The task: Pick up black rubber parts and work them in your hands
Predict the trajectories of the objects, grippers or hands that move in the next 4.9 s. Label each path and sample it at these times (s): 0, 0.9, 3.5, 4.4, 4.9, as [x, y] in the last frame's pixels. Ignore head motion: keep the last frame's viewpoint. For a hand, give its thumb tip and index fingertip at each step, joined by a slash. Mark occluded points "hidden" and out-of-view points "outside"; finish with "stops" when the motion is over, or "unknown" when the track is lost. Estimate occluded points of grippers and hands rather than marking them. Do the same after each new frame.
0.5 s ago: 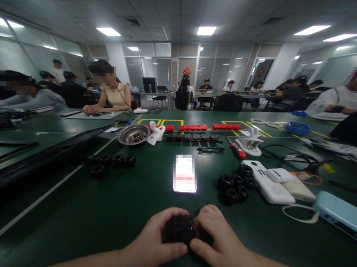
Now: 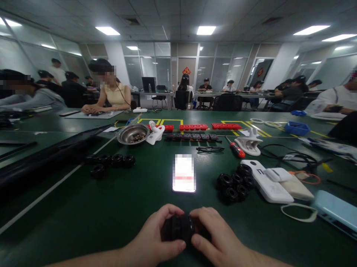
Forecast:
black round threaded rubber part: [181, 228] [180, 228] [183, 243] [176, 225] [179, 224]
left hand: [185, 247]/[184, 216] [184, 244]/[186, 214] [188, 257]/[191, 227] [179, 246]/[184, 209] [180, 244]/[183, 209]

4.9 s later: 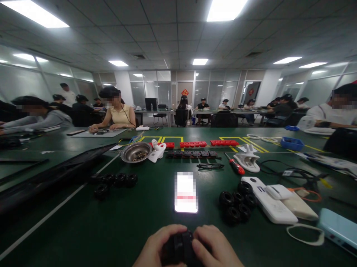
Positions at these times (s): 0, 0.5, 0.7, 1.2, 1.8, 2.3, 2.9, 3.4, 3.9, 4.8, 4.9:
black round threaded rubber part: [182, 248] [181, 245] [181, 254] [180, 248] [184, 258] [181, 246] [180, 251] [182, 259] [179, 245] stops
left hand: outside/[185, 231] [182, 266]/[185, 232] outside/[186, 231] [180, 264]/[183, 227] outside/[188, 236] [182, 262]/[184, 228] [182, 266]/[185, 231] outside/[187, 238] [182, 261]/[184, 231] [176, 247]/[183, 234] [180, 254]/[184, 235]
right hand: [191, 240]/[196, 256] [192, 247]/[193, 246] [191, 263]/[192, 257] [191, 248]/[196, 258] [194, 260]/[196, 258] [193, 246]/[195, 254] [189, 245]/[194, 251] [194, 251]/[197, 264] [191, 253]/[193, 252] outside/[183, 238] outside/[187, 239]

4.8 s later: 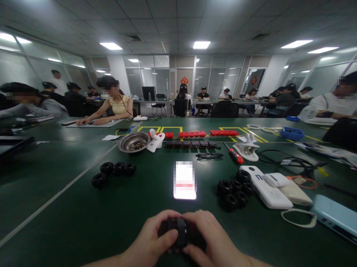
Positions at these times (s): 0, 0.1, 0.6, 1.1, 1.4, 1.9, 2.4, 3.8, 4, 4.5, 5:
black round threaded rubber part: [177, 232] [176, 231] [177, 234] [177, 236] [179, 236] [178, 232] [179, 231] [179, 226] [179, 224] [179, 227] [178, 228]
left hand: [175, 231]/[182, 219] [179, 238]/[182, 220] [176, 237]/[182, 220] [179, 241]/[184, 222] [180, 253]/[184, 220] [183, 252]/[180, 218] [180, 241]/[179, 216] stops
right hand: [185, 251]/[182, 223] [184, 253]/[186, 223] [185, 257]/[185, 226] [185, 259]/[187, 228] [187, 239]/[194, 244] [185, 236]/[192, 240] [184, 250]/[189, 226] [188, 236]/[186, 223] [188, 235]/[187, 214] [189, 242]/[188, 215] [190, 246]/[186, 220]

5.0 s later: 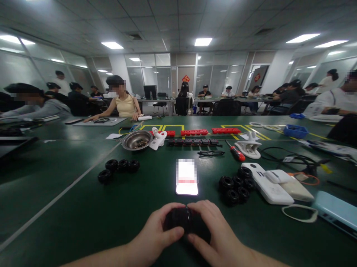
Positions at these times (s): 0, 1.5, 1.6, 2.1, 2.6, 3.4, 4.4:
left hand: [183, 230]/[185, 209] [187, 238]/[187, 208] [185, 234]/[186, 207] [187, 236]/[186, 207] [186, 231]/[184, 205] [185, 225]/[184, 205] [185, 233]/[185, 208]
right hand: [192, 236]/[188, 213] [190, 224]/[195, 227] [191, 229]/[188, 218] [191, 225]/[193, 223] [191, 220]/[194, 224] [191, 228]/[187, 213] [191, 225]/[192, 223]

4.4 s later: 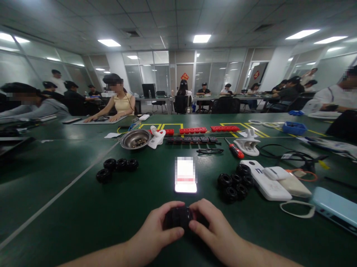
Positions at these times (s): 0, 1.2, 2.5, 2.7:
black round threaded rubber part: [181, 218] [181, 227] [109, 176] [99, 196]
left hand: [183, 231]/[184, 206] [186, 249]/[186, 206] unknown
right hand: [189, 223]/[190, 220] [188, 233]/[183, 217] [101, 180]/[106, 169] [92, 206]/[95, 186]

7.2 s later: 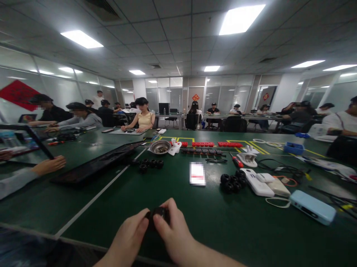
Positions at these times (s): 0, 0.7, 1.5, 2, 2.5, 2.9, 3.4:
black round threaded rubber part: [157, 218] [156, 204] [151, 168] stops
black round threaded rubber part: [240, 175] [240, 175] [240, 175] [240, 175] [240, 175] [212, 170] [209, 199]
left hand: [149, 215]/[153, 228] [153, 198]/[154, 207] [152, 207]/[150, 194] [151, 210]/[148, 196] [148, 211]/[146, 198] [150, 210]/[147, 197] [170, 199]/[171, 189]

